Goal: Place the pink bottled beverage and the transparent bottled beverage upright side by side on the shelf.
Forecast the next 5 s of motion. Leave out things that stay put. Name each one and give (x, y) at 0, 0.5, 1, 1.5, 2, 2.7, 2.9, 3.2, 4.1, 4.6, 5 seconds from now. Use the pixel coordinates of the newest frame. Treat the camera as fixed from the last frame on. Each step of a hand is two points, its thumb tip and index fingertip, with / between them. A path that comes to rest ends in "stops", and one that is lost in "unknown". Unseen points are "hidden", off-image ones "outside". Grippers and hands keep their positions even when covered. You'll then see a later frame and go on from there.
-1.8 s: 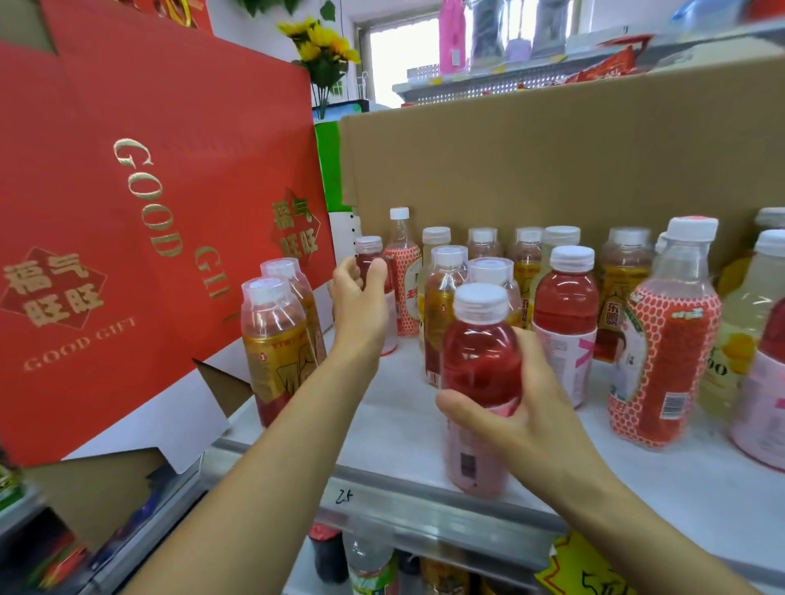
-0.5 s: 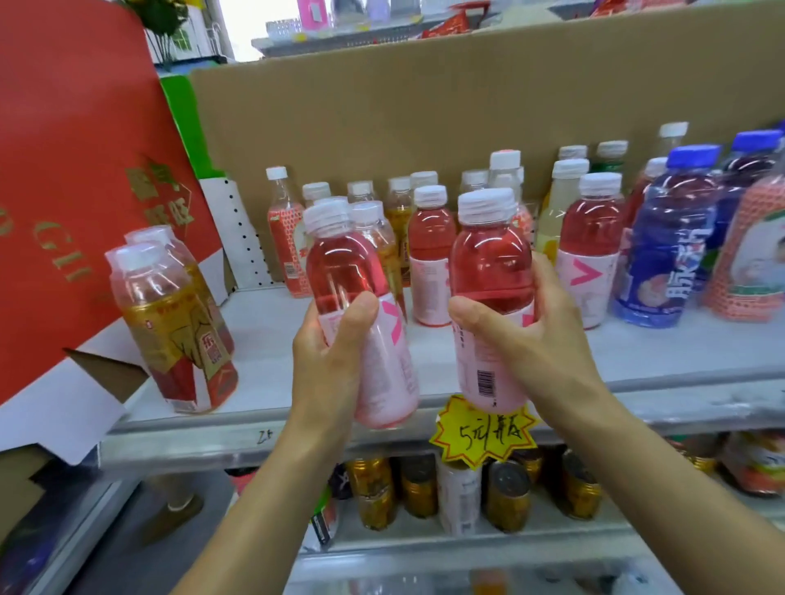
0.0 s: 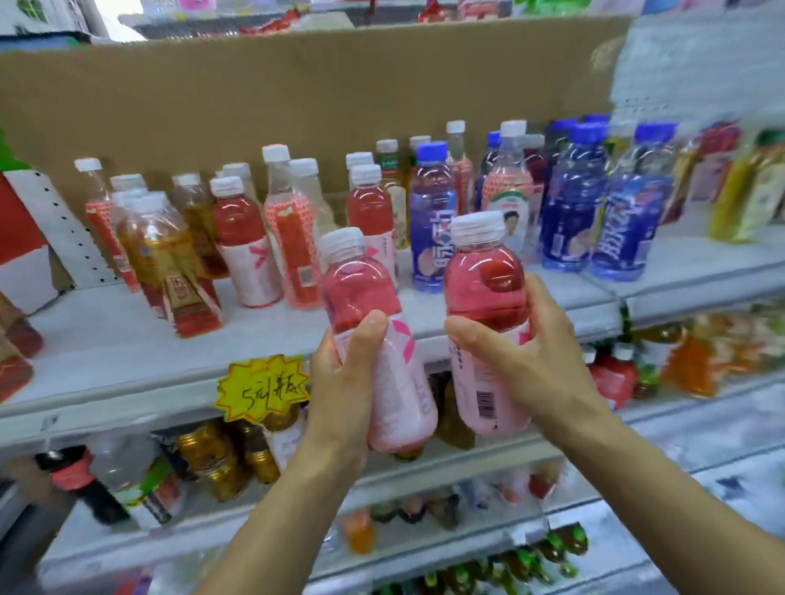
pink drink bottle with white cap: (487, 325) outside outside outside outside outside outside outside outside outside outside
pink drink bottle with white cap: (378, 341) (664, 332) (730, 271) (756, 222) outside outside stops
gold energy drink bottle with clear cap: hidden outside outside outside outside outside outside outside outside outside (776, 195)
left hand: (384, 320)/(390, 324) (725, 305)/(669, 317) (780, 241)/(729, 259) outside/(758, 214) outside outside outside outside outside outside outside/(764, 167)
right hand: (453, 327)/(471, 284) outside outside outside outside outside outside outside outside outside (782, 184)/outside

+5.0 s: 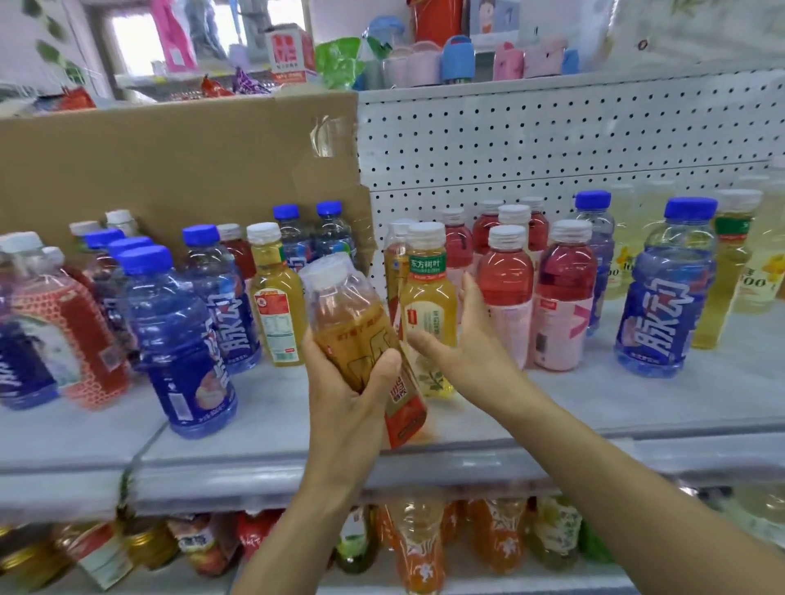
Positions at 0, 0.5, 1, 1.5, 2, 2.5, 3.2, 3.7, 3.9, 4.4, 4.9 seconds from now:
gold energy drink bottle with clear cap: (365, 352) (343, 358) (302, 416) (24, 496) outside outside outside outside outside outside outside
yellow tea bottle with green neck label: (429, 309) (429, 320) (404, 335) (171, 399) outside outside outside outside hidden hidden hidden
left hand: (394, 354)/(343, 311) (366, 348)/(324, 311) (307, 397)/(285, 361) outside/(16, 435) outside outside outside outside outside outside outside
right hand: (405, 333)/(462, 262) (395, 344)/(432, 309) (375, 361)/(399, 317) (104, 431)/(170, 386) outside outside outside outside outside outside outside

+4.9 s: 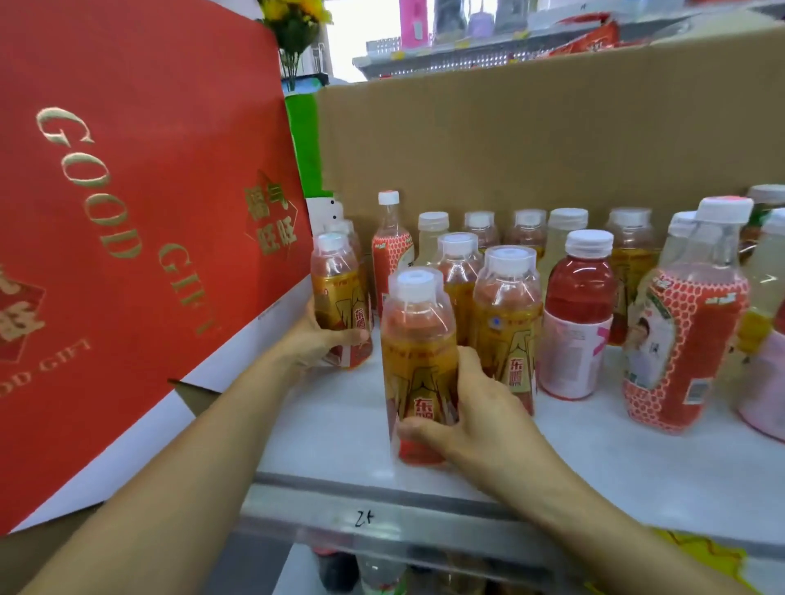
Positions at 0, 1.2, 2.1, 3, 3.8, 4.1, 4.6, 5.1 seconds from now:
gold energy drink bottle with clear cap: (421, 366) (372, 351) (306, 358) (288, 338) stops
gold energy drink bottle with clear cap: (340, 301) (342, 259) stops
gold energy drink bottle with clear cap: (459, 282) (311, 327) (329, 280) stops
gold energy drink bottle with clear cap: (507, 331) (507, 331) (377, 361) (496, 328) (500, 288) stops
pale lemon drink bottle: (430, 243) (430, 243) (430, 243) (436, 286) (431, 326) (472, 335) (514, 342) (552, 356)
red patterned lychee soda bottle: (391, 252) (391, 252) (391, 252) (391, 252) (391, 252) (391, 252) (403, 266) (457, 323)
left hand: (377, 337)/(345, 294) (320, 311)/(283, 262) (344, 359)/(276, 281) (452, 220)/(430, 219) (445, 243)/(429, 241) (440, 184)/(436, 213) (399, 193)/(388, 209) (452, 210)/(442, 233)
right hand: (392, 422)/(431, 366) (336, 339)/(359, 254) (353, 364)/(376, 294) (464, 324)/(506, 267) (449, 312)/(444, 260) (444, 333)/(464, 287) (483, 338)/(511, 289) (522, 357)/(547, 302)

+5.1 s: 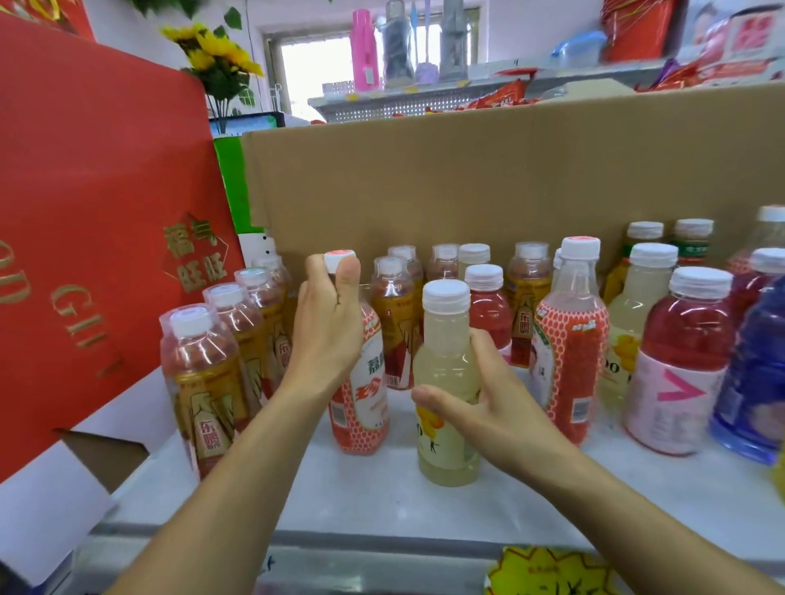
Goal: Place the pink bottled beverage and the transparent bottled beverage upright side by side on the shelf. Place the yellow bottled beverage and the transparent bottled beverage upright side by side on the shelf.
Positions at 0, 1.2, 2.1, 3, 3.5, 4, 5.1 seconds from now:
pale lemon drink bottle: (448, 383) (487, 388) (487, 388) hidden hidden hidden hidden
red patterned lychee soda bottle: (353, 356) (425, 396) hidden hidden hidden hidden outside
red patterned lychee soda bottle: (569, 343) (581, 359) hidden hidden hidden hidden outside
left hand: (347, 249)/(348, 270) (450, 395)/(400, 360) outside unknown
right hand: (413, 386)/(436, 333) (533, 381)/(577, 338) outside unknown

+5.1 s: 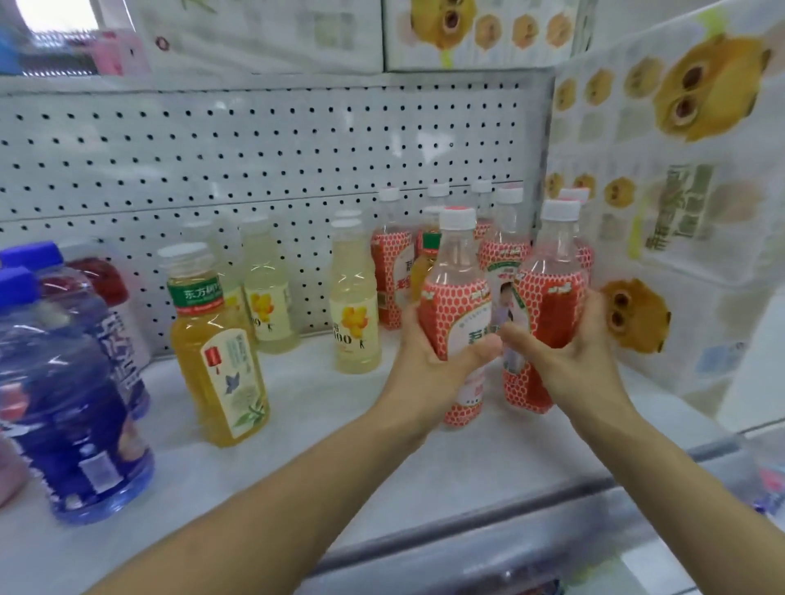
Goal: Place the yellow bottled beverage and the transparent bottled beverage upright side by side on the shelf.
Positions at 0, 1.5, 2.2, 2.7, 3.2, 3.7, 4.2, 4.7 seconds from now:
red patterned lychee soda bottle: (456, 319) (486, 306) stops
pale lemon drink bottle: (355, 298) (322, 317) (325, 326) (325, 326) (287, 323) (214, 316) stops
pale lemon drink bottle: (348, 221) (353, 292) (356, 300) (356, 300) (356, 300) (296, 298) (283, 296) (271, 294)
yellow tea bottle with green neck label: (217, 347) (217, 347) (222, 353) (373, 357) (416, 339) (416, 339) (416, 339) (334, 340)
yellow tea bottle with green neck label: (424, 264) (424, 264) (424, 264) (424, 264) (424, 264) (424, 264) (424, 264) (432, 290)
left hand: (502, 339)/(437, 285) (346, 255)/(312, 237) (234, 253)/(212, 230) (331, 211)/(301, 215) (300, 269)/(273, 227) (214, 265)/(193, 219) (321, 230)/(277, 190) (377, 322)/(335, 271)
right hand: (497, 322)/(556, 276) (324, 235)/(329, 229) (293, 241)/(297, 217) (350, 328)/(326, 242) (324, 204)/(334, 183) (284, 252)/(272, 229) (325, 201)/(308, 179) (424, 233)/(409, 224)

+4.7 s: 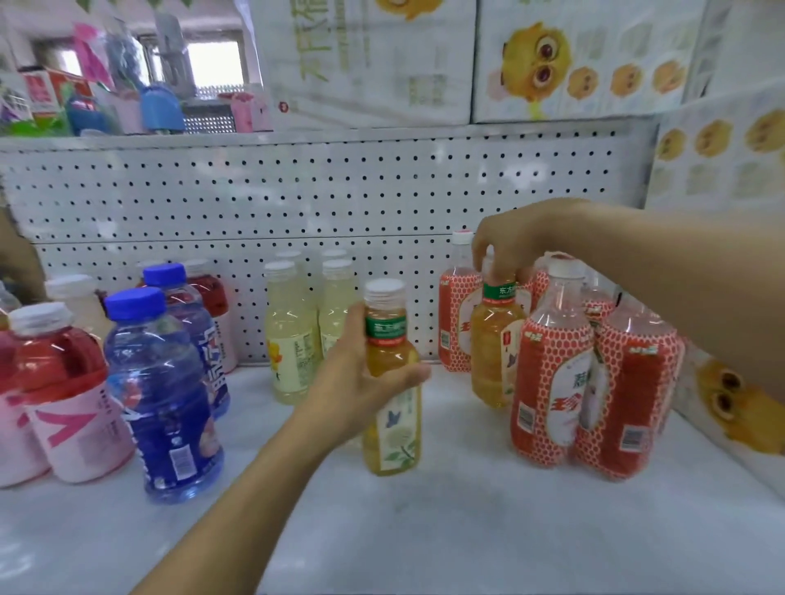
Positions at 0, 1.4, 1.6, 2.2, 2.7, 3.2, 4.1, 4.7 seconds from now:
yellow tea bottle with green neck label: (390, 378) (306, 466) (194, 533) outside outside outside outside outside
yellow tea bottle with green neck label: (497, 337) (472, 553) outside hidden outside outside outside outside
left hand: (433, 368)/(398, 314) (363, 499)/(305, 423) (235, 576)/(199, 487) outside outside outside outside outside
right hand: (493, 280)/(479, 269) (385, 472)/(425, 383) (265, 536)/(327, 419) outside outside outside outside outside

